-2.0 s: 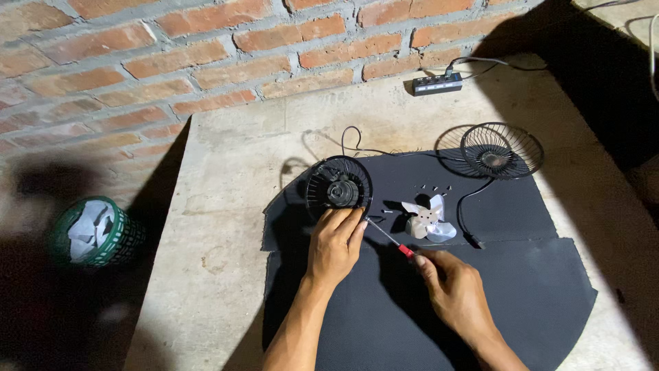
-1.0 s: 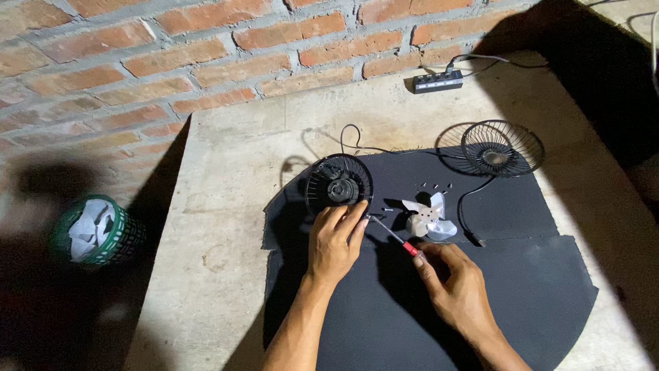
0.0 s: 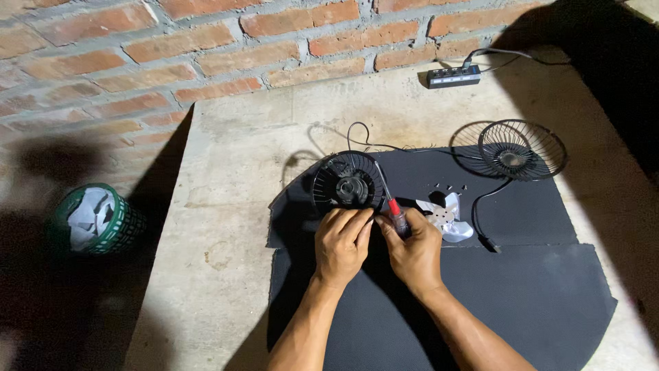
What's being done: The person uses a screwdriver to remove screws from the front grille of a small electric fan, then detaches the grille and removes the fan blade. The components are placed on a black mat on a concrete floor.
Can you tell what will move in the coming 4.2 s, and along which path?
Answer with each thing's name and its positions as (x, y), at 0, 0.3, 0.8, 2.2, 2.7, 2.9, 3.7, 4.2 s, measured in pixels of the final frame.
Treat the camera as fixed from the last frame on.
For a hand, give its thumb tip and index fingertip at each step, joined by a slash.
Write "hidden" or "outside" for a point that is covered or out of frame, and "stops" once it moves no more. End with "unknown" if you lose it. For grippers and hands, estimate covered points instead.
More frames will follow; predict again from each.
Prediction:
red-collared screwdriver: (394, 207) (387, 212) (381, 213) (381, 211) (384, 208) (386, 208) (421, 200) (411, 202)
right hand: (381, 221)/(391, 221) (382, 223)/(393, 224) (382, 224)/(388, 217) (383, 225)/(393, 222) (383, 224)/(395, 219) (383, 221)/(395, 219) (418, 212)/(428, 208) (413, 216)/(425, 206)

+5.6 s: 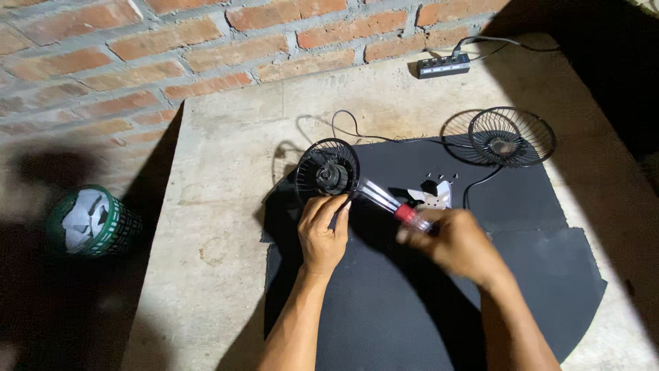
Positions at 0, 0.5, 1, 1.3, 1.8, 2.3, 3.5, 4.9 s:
red-collared screwdriver: (405, 213) (374, 250) (385, 241) (404, 222) (436, 197) (441, 188) (412, 196) (351, 236)
black fan rear grille with motor: (328, 173) (326, 174) (326, 176) (329, 177) (328, 175) (298, 171) (261, 172) (263, 176)
black bent wire fan stand: (355, 193) (351, 186) (359, 191) (357, 201) (339, 192) (322, 183) stops
small black rubber washer: hidden hidden hidden hidden (399, 206) (395, 212) (376, 222) hidden
left hand: (347, 204)/(346, 193) (345, 203)/(343, 193) (343, 203)/(342, 193) (341, 202)/(340, 192) (339, 201)/(337, 193) (288, 194)/(282, 186) (242, 196)/(236, 191) (237, 193)/(238, 185)
right hand: (409, 241)/(410, 235) (390, 254)/(391, 243) (398, 253)/(391, 239) (396, 238)/(389, 225) (405, 214)/(402, 208) (399, 212)/(399, 207) (384, 225)/(383, 224) (364, 252)/(371, 239)

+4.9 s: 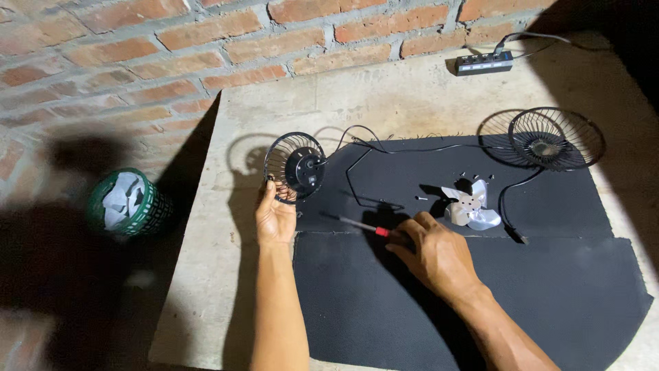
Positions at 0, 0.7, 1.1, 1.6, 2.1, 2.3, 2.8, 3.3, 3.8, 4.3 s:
red-collared screwdriver: (382, 232) (386, 251) stops
black fan rear grille with motor: (295, 168) (300, 168) (299, 166) (319, 164) (337, 171) (330, 172) stops
small black rubber washer: (300, 214) (302, 215) (303, 215) (363, 217) (437, 220) (434, 221) (428, 219) stops
left hand: (270, 183)/(272, 175) (274, 185)/(278, 176) (273, 183)/(280, 176) (293, 187)/(297, 179) (308, 184)/(311, 171) (302, 184)/(307, 170) (298, 186)/(302, 172) stops
right hand: (393, 249)/(401, 236) (326, 240)/(328, 223) (301, 218)/(303, 212) (364, 223)/(363, 218) (451, 223)/(442, 214) (448, 221)/(442, 213) (442, 220)/(430, 209) (444, 217)/(431, 208) (446, 215)/(430, 207) (441, 216)/(432, 217)

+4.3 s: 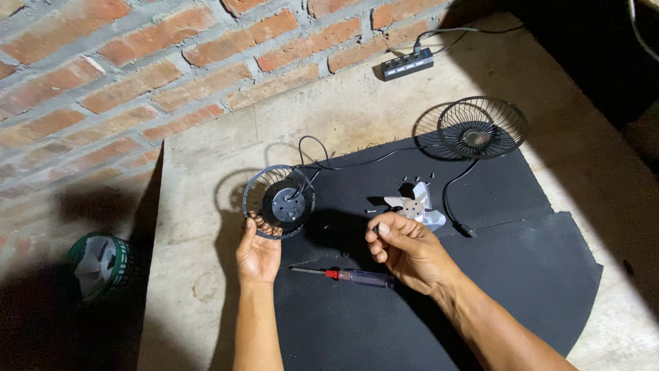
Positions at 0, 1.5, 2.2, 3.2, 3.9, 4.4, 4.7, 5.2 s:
black fan rear grille with motor: (279, 202) (290, 196) (289, 197) (291, 196) (288, 195) (310, 196) (316, 199) (323, 201)
small black rubber washer: (376, 228) (371, 224) hidden (355, 233) hidden hidden hidden hidden
left hand: (250, 220)/(254, 207) (258, 214)/(261, 205) (257, 214)/(260, 204) (261, 215)/(264, 205) (257, 216)/(263, 199) (272, 218)/(279, 200) (279, 222)/(283, 201) (285, 225)/(290, 209)
right hand: (384, 225)/(375, 228) (379, 222)/(374, 224) (363, 256)/(357, 238) (362, 236)/(357, 232) (356, 242)/(355, 230) (330, 227)/(352, 174) (332, 227)/(354, 178) (344, 229)/(362, 182)

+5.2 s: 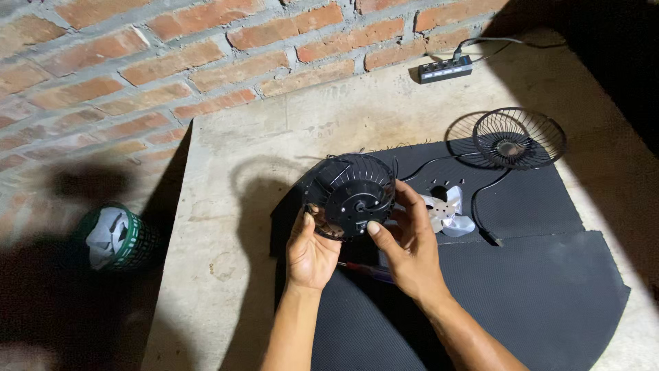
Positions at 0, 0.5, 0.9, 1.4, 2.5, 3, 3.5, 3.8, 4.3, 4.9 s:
black fan rear grille with motor: (350, 197) (358, 196) (355, 196) (360, 198) (360, 193) (343, 190) (352, 192) (351, 190) (357, 193) (371, 204)
left hand: (307, 216)/(315, 201) (316, 223)/(324, 214) (312, 217)/(318, 205) (321, 223)/(327, 215) (370, 245)/(372, 237) (306, 215)/(313, 192) (309, 212)/(319, 190) (309, 216)/(316, 201) (331, 226)/(340, 218) (383, 250)/(388, 242)
right hand: (369, 226)/(392, 182) (365, 233)/(400, 180) (375, 226)/(397, 179) (368, 231)/(400, 181) (412, 204)/(379, 198) (385, 221)/(381, 201) (382, 221)/(394, 202) (382, 218)/(383, 201) (386, 216)/(384, 195) (429, 203)/(386, 201)

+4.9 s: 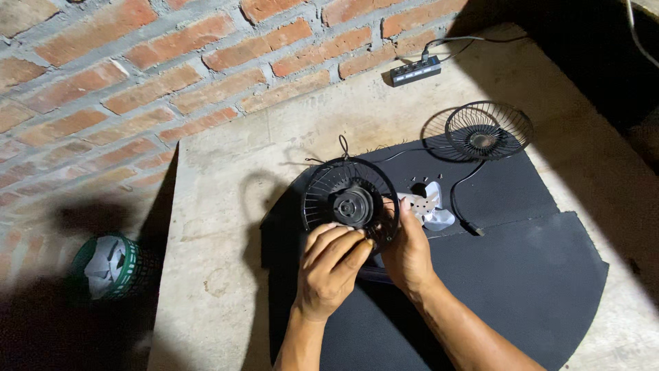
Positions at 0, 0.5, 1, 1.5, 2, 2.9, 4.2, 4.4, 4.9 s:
black fan rear grille with motor: (350, 205) (349, 206) (324, 231) (332, 238) (348, 231) (355, 234) (342, 234) (339, 233) (314, 226)
left hand: (364, 249)/(368, 240) (370, 275)/(363, 242) (344, 240)/(312, 210) (344, 236)/(313, 217) (368, 252)/(304, 249) (360, 271)/(282, 223) (313, 249)/(311, 222) (311, 249)/(307, 220) (280, 233)/(300, 210)
right hand: (406, 199)/(366, 201) (397, 206)/(364, 202) (377, 230)/(343, 211) (384, 231)/(347, 216) (395, 215)/(355, 216) (398, 206)/(346, 217) (352, 245)/(370, 228) (369, 242)/(364, 227) (387, 229)/(373, 208)

